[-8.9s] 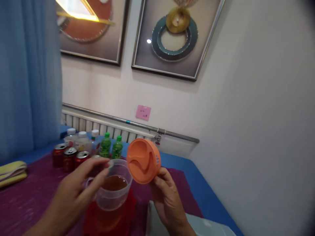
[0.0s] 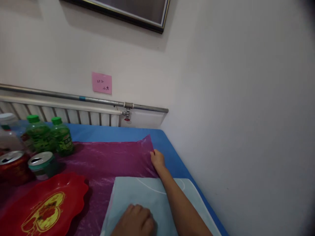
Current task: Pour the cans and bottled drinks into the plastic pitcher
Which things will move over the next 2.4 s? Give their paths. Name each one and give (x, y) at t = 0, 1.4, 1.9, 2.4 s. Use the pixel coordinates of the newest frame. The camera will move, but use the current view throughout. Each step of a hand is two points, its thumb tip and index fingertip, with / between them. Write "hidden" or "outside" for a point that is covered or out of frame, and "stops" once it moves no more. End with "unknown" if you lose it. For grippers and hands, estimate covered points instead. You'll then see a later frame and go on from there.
purple plastic sheet: (94, 174) (105, 169) (108, 172) (94, 180)
right hand: (149, 153)/(152, 152) (155, 151)/(156, 155) (161, 153)/(161, 158) (161, 157)/(164, 153)

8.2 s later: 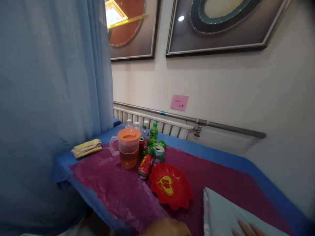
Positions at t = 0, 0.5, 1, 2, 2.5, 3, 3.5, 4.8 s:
green tea bottle: (155, 147) (155, 147) (155, 147) (157, 146) (159, 139) (160, 139) (164, 138) (164, 138)
red drink can: (145, 166) (145, 166) (145, 166) (145, 166) (145, 166) (145, 166) (145, 166) (159, 145)
left hand: outside (101, 184)/(113, 182) (98, 169)/(97, 167) (153, 150)/(150, 146) (160, 139)/(158, 133) (164, 135)/(162, 130) (168, 134)/(167, 127) (151, 149)/(150, 142)

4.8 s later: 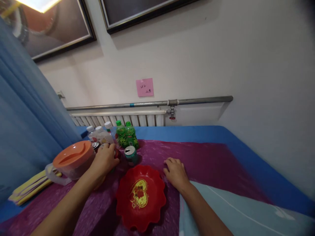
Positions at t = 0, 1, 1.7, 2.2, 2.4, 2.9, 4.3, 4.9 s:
left hand: (114, 157)/(114, 148) (113, 167)/(113, 167) (117, 172)/(117, 169) (133, 153)/(131, 146) (137, 152)/(133, 146) (130, 157)/(133, 146) (119, 156)/(120, 146) (117, 154)/(122, 147)
right hand: (167, 167)/(164, 164) (166, 167)/(163, 164) (166, 167)/(163, 164) (166, 167)/(163, 164) (166, 167)/(163, 164) (166, 167)/(162, 164) (155, 175)/(152, 172) (155, 175)/(152, 173)

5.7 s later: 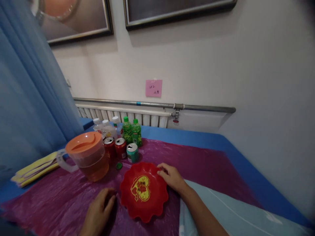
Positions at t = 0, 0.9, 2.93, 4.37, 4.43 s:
left hand: (115, 194)/(116, 191) (116, 200)/(120, 196) (116, 179)/(119, 179) (124, 135)/(122, 136) (129, 132)/(126, 129)
right hand: (159, 171)/(156, 170) (160, 174)/(160, 176) (163, 161)/(163, 165) (178, 141)/(169, 145) (177, 142)/(169, 145)

